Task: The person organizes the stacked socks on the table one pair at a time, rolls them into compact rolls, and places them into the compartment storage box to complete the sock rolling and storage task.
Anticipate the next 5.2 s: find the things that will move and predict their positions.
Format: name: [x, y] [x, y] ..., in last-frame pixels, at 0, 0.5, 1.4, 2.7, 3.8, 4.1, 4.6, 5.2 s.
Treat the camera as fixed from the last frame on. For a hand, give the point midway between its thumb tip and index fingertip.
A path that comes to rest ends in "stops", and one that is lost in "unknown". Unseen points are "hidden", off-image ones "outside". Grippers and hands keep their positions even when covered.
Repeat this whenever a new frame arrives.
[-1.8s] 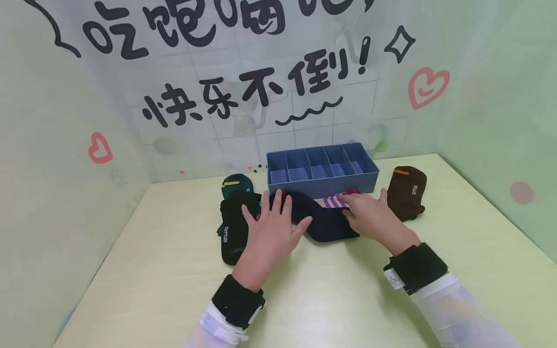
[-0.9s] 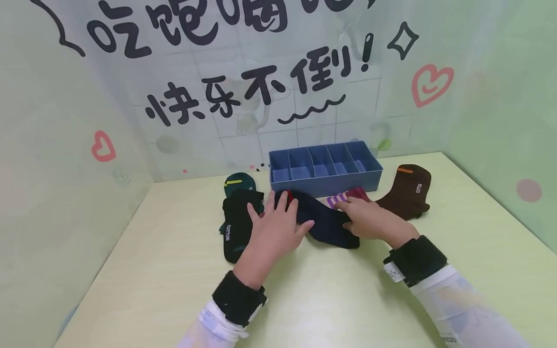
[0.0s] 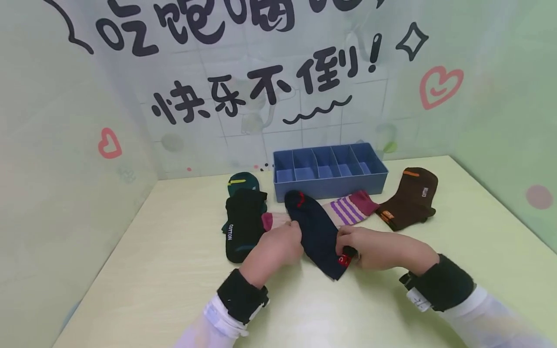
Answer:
navy socks with red accents: [318, 233] [319, 249] [320, 240] [322, 243] stops
left hand: [293, 232] [293, 237] [326, 271] [318, 288] [317, 284] [316, 278] stops
right hand: [343, 255] [336, 284] [335, 288] [334, 285] [331, 287] [329, 282] stops

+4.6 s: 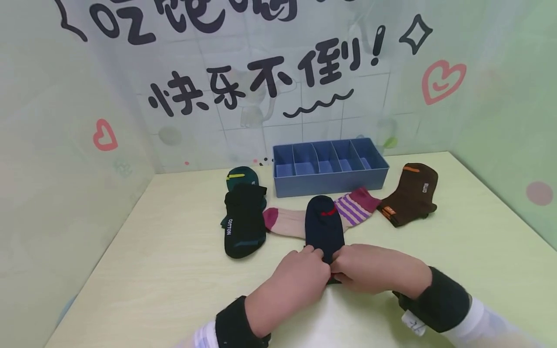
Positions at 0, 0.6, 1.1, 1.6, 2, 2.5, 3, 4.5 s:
left hand: [315, 276] [314, 274] [313, 272] [316, 264] [315, 268] stops

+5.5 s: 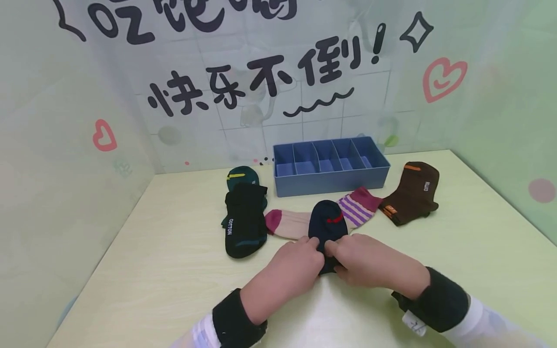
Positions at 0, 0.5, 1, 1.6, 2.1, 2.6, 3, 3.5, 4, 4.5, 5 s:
left hand: [311, 266] [309, 265] [312, 257] [311, 255] [313, 256] [312, 253] [312, 244] [314, 239] [315, 232] [314, 237] [315, 237]
right hand: [329, 262] [327, 259] [329, 259] [329, 255] [325, 252] [327, 255] [328, 247] [329, 244] [327, 239] stops

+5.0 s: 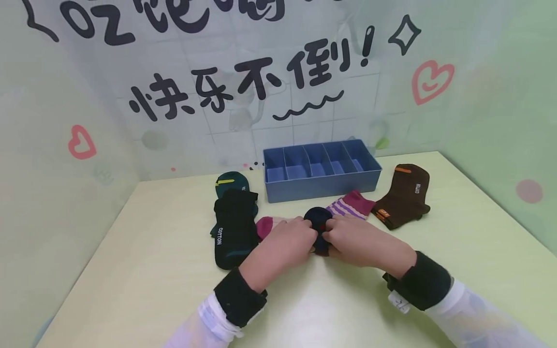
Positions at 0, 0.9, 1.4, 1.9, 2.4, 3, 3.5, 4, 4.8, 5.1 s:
navy socks with red accents: [320, 231] [318, 227] [317, 226] [320, 217] [316, 203] [316, 201] [316, 203] [317, 203] [352, 156] [362, 149]
beige socks with purple stripes: [339, 211] [339, 211] [339, 211] [339, 211] [339, 211] [339, 211] [339, 211] [339, 211] [328, 227] [326, 226]
left hand: [308, 244] [309, 235] [302, 225] [310, 208] [313, 192] [313, 187] [313, 188] [316, 190] [322, 227] [318, 242]
right hand: [322, 246] [318, 241] [319, 238] [320, 228] [317, 212] [316, 206] [316, 195] [313, 204] [346, 154] [359, 149]

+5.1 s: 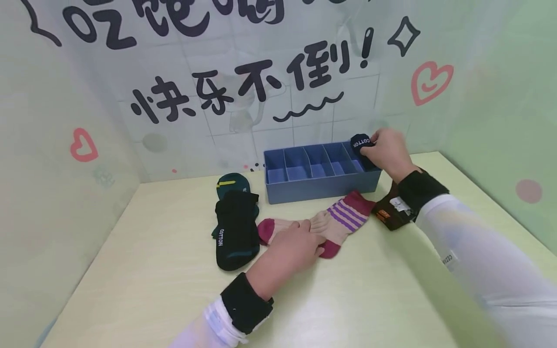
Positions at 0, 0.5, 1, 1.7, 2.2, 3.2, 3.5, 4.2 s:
navy socks with red accents: [362, 150] [358, 159] [359, 161] stops
beige socks with purple stripes: [326, 227] [322, 230] [322, 230] [322, 241] [323, 258] [311, 251] [318, 235] [308, 247]
left hand: [318, 243] [312, 253] [312, 254] [308, 256] [307, 243] [298, 242] [313, 267] [308, 293]
right hand: [359, 150] [354, 169] [350, 165] [352, 238] [333, 297] [311, 303] [316, 302] [323, 304]

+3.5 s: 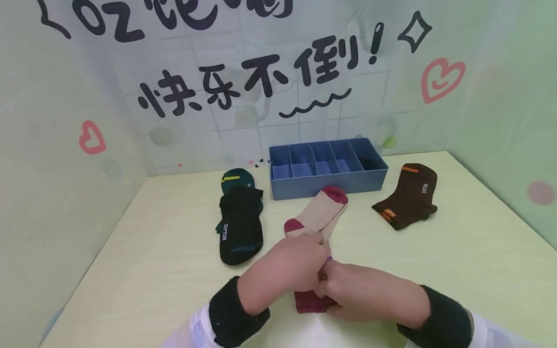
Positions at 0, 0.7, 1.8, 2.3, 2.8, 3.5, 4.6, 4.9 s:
beige socks with purple stripes: [322, 232] [312, 244] [311, 242] [311, 241] [311, 240] [322, 244] stops
left hand: [317, 264] [311, 290] [304, 287] [302, 284] [306, 280] [312, 292] [308, 286] [306, 282]
right hand: [319, 299] [325, 302] [323, 289] [322, 285] [320, 283] [334, 291] [326, 286] [330, 281]

